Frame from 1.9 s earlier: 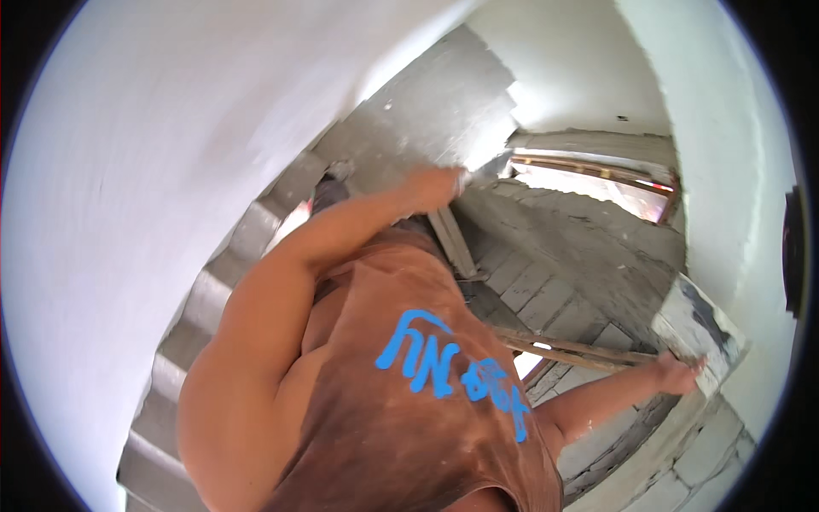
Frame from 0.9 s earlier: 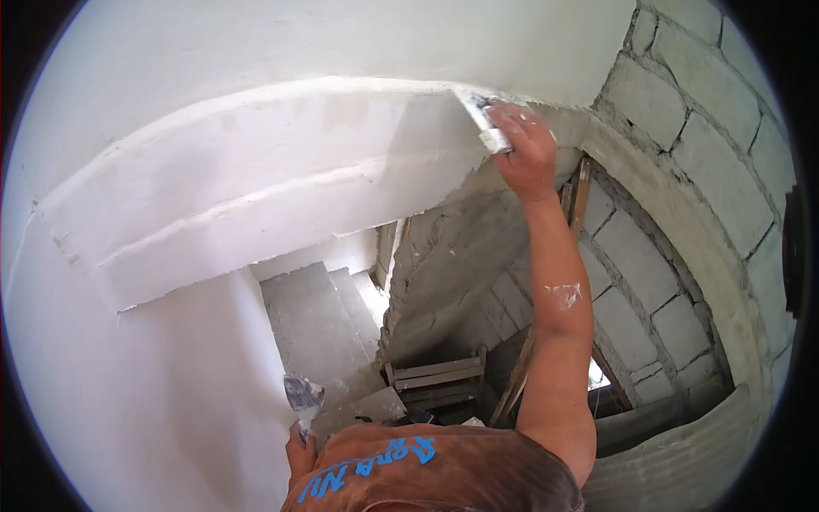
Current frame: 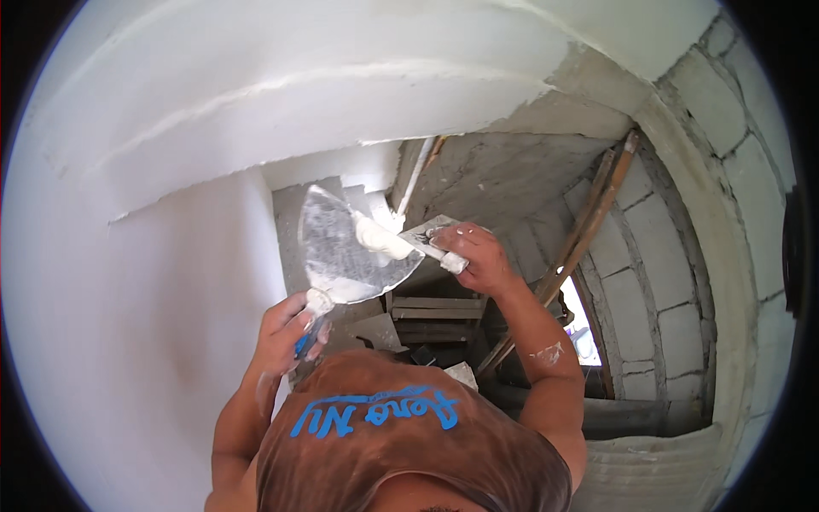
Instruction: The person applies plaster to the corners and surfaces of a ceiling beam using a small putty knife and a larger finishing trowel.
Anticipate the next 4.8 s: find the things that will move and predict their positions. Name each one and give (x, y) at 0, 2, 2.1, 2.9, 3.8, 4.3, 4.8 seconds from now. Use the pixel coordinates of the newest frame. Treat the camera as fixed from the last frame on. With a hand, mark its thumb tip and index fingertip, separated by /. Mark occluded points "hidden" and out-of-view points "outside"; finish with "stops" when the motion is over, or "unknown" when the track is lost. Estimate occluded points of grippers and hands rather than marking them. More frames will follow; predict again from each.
putty knife with blue handle: (343, 264) (323, 285) (323, 284) (324, 272) (262, 243) (268, 280) (267, 271)
rectangular finishing trowel: (433, 243) (532, 36) (530, 38) (444, 117) (382, 110) outside (379, 107)
left hand: (309, 311)/(326, 306) (305, 321)/(315, 316) (304, 320)/(315, 315) (304, 308)/(314, 305) (262, 287)/(266, 270) (266, 318)/(273, 304) (265, 312)/(270, 294)
right hand: (448, 256)/(438, 238) (539, 59)/(515, 22) (535, 61)/(512, 23) (442, 146)/(446, 108) (400, 136)/(384, 72) (394, 16)/outside (376, 128)/(339, 94)

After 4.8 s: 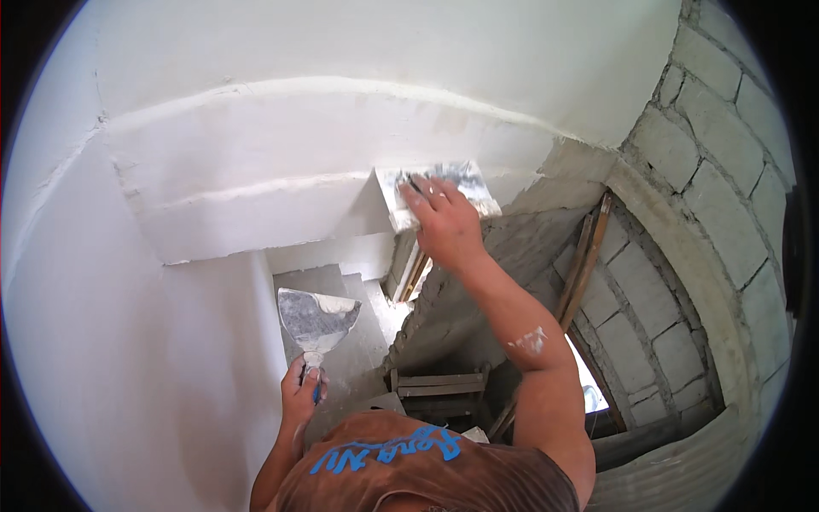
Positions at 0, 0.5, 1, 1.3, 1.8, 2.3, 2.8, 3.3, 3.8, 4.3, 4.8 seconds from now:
putty knife with blue handle: (316, 333) (319, 333) (308, 323) (305, 322) (295, 331) (298, 333) (293, 330) (286, 331) (283, 332) (278, 350) (288, 320)
rectangular finishing trowel: (435, 195) (418, 82) (414, 130) (381, 167) (349, 108) (318, 196) (278, 107) (256, 181) (235, 126) (230, 264) (454, 288)
left hand: (315, 369)/(316, 354) (316, 370)/(318, 356) (306, 361)/(308, 346) (305, 361)/(309, 347) (298, 370)/(300, 355) (297, 370)/(300, 357) (296, 371)/(298, 356) (290, 371)/(291, 356) (290, 372)/(290, 356) (282, 376)/(285, 365) (288, 355)/(289, 343)
right hand: (430, 211)/(408, 183) (410, 95)/(387, 75) (402, 152)/(382, 121) (379, 184)/(349, 157) (337, 122)/(314, 98) (299, 215)/(278, 190) (252, 116)/(249, 107) (234, 208)/(215, 177) (199, 144)/(202, 125) (240, 291)/(204, 260) (477, 287)/(467, 275)

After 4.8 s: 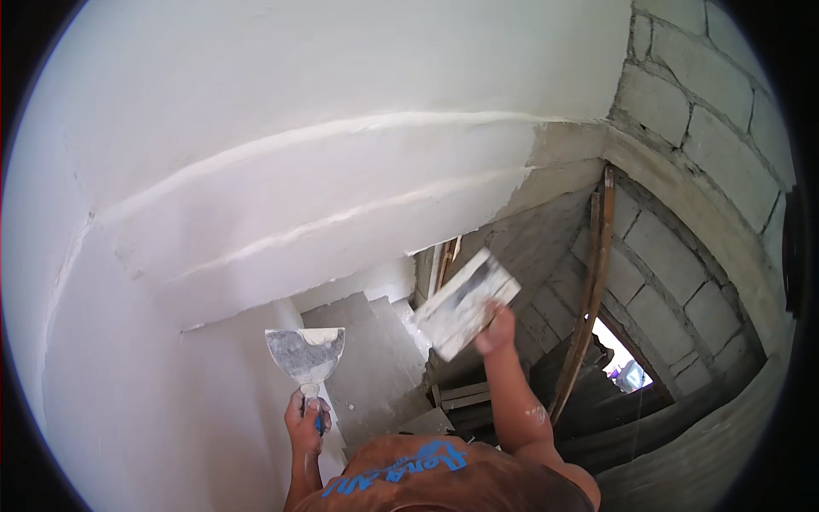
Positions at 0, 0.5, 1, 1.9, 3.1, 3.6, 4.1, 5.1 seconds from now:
putty knife with blue handle: (307, 366) (376, 329) (404, 334) (373, 388) (393, 367) (401, 347) (423, 316) (381, 359)
rectangular finishing trowel: (466, 303) (432, 373) (438, 354) (529, 171) (548, 168) (479, 220) (464, 334) (512, 262)
left hand: (313, 399)/(313, 387) (378, 366)/(370, 351) (399, 361)/(395, 343) (365, 416)/(359, 396) (385, 397)/(378, 380) (395, 377)/(390, 366) (414, 345)/(423, 345) (371, 385)/(369, 365)
right hand: (488, 299)/(476, 288) (454, 357)/(439, 353) (458, 334)/(440, 330) (538, 181)/(526, 158) (546, 161)/(551, 153) (479, 230)/(483, 210) (473, 363)/(460, 342) (524, 267)/(520, 252)

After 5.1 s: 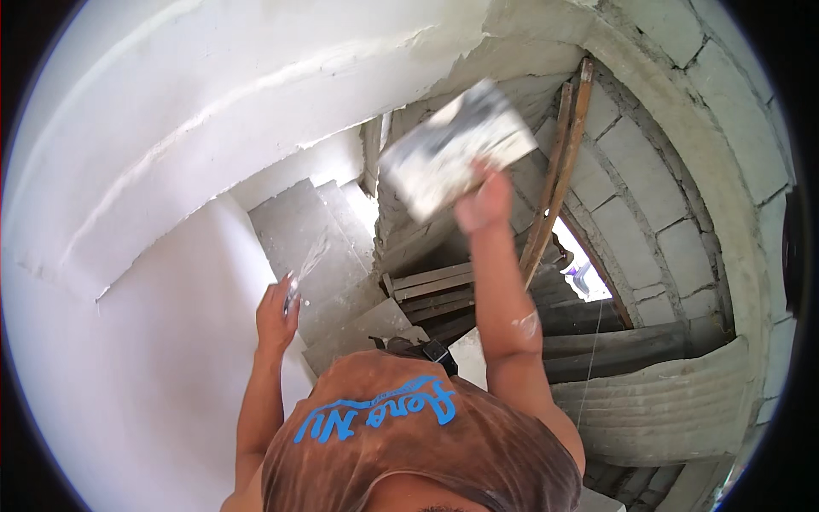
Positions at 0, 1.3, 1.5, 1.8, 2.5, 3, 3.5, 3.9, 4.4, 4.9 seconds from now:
putty knife with blue handle: (306, 268) (311, 285) (308, 295) (323, 278) (350, 319) (408, 358) (397, 367) (419, 361) (466, 382) (462, 351)
rectangular finishing trowel: (458, 150) (520, 54) (499, 33) (311, 76) (431, 398) (428, 396) (410, 399) (405, 419) (488, 421) (477, 381)
left hand: (298, 299)/(293, 276) (305, 324)/(297, 304) (302, 332)/(294, 314) (311, 315)/(306, 295) (333, 321)/(330, 316) (401, 350)/(397, 346) (390, 360)/(387, 356) (410, 356)/(406, 351) (449, 372)/(441, 373) (437, 351)/(430, 357)
right hand: (474, 158)/(470, 138) (521, 47)/(525, 42) (492, 27)/(497, 23) (323, 119)/(332, 74) (416, 410)/(423, 408) (412, 404)/(424, 404) (403, 399)/(414, 394) (407, 431)/(409, 423) (480, 425)/(492, 416) (473, 394)/(484, 379)

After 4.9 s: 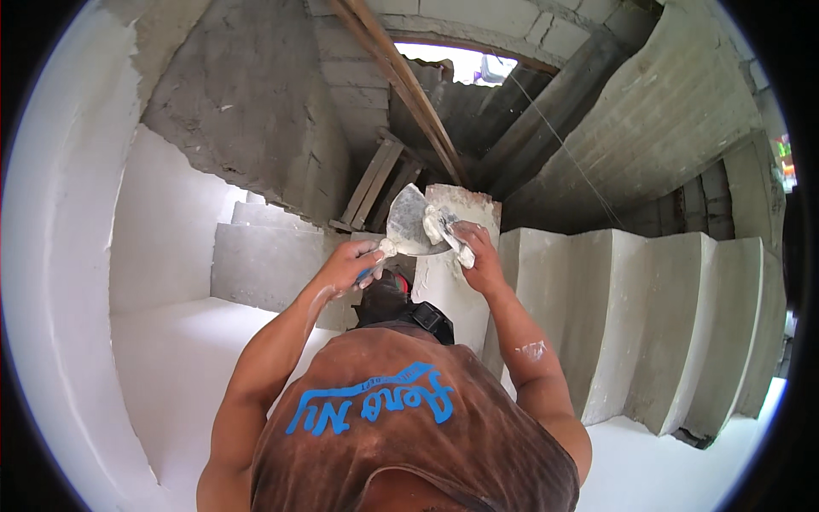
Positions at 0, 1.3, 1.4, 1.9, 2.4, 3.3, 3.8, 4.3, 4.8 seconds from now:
putty knife with blue handle: (406, 230) (251, 320) (253, 327) (246, 328) (247, 312) (248, 324) (247, 317) (205, 305) (190, 343)
rectangular finishing trowel: (452, 239) (367, 181) (394, 190) (425, 183) (321, 193) (216, 216) (148, 18) (47, 197) (158, 305)
left hand: (383, 253)/(385, 263) (274, 347)/(276, 338) (275, 354)/(278, 344) (266, 352)/(270, 343) (265, 340)/(269, 333) (268, 349)/(248, 342) (275, 343)/(260, 340) (235, 333)/(224, 328) (216, 376)/(223, 362)
right hand: (461, 253)/(454, 232) (375, 176)/(378, 171) (400, 184)/(406, 181) (430, 173)/(436, 173) (348, 193)/(342, 194) (227, 196)/(211, 199) (137, 30)/(146, 18) (59, 232)/(60, 202) (178, 319)/(150, 313)

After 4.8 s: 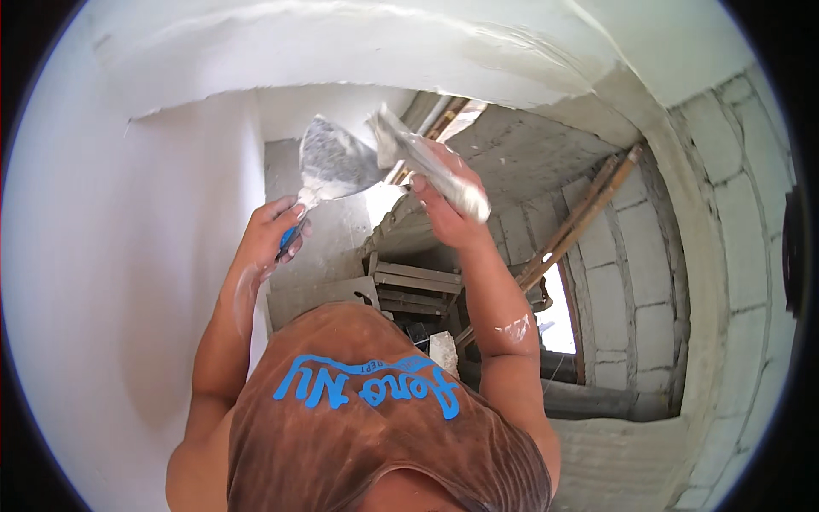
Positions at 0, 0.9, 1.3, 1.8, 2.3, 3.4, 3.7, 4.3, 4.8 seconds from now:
putty knife with blue handle: (329, 172) (354, 196) (303, 197) (300, 192) (319, 166) (363, 178) (379, 173) (336, 185) (310, 211)
rectangular finishing trowel: (424, 161) (384, 205) (572, 128) (557, 82) (472, 26) (456, 128) (432, 178) (565, 130) (581, 101)
left hand: (301, 206)/(310, 209) (315, 225)/(320, 195) (289, 232)/(284, 209) (288, 227)/(282, 211) (307, 203)/(301, 189) (342, 204)/(345, 203) (353, 195)/(360, 201) (301, 223)/(316, 222) (282, 245)/(293, 245)
right hand: (411, 182)/(411, 149) (407, 206)/(393, 189) (574, 133)/(575, 134) (552, 79)/(560, 77) (445, 41)/(461, 38) (450, 159)/(461, 130) (435, 199)/(434, 172) (550, 139)/(556, 130) (578, 100)/(580, 99)

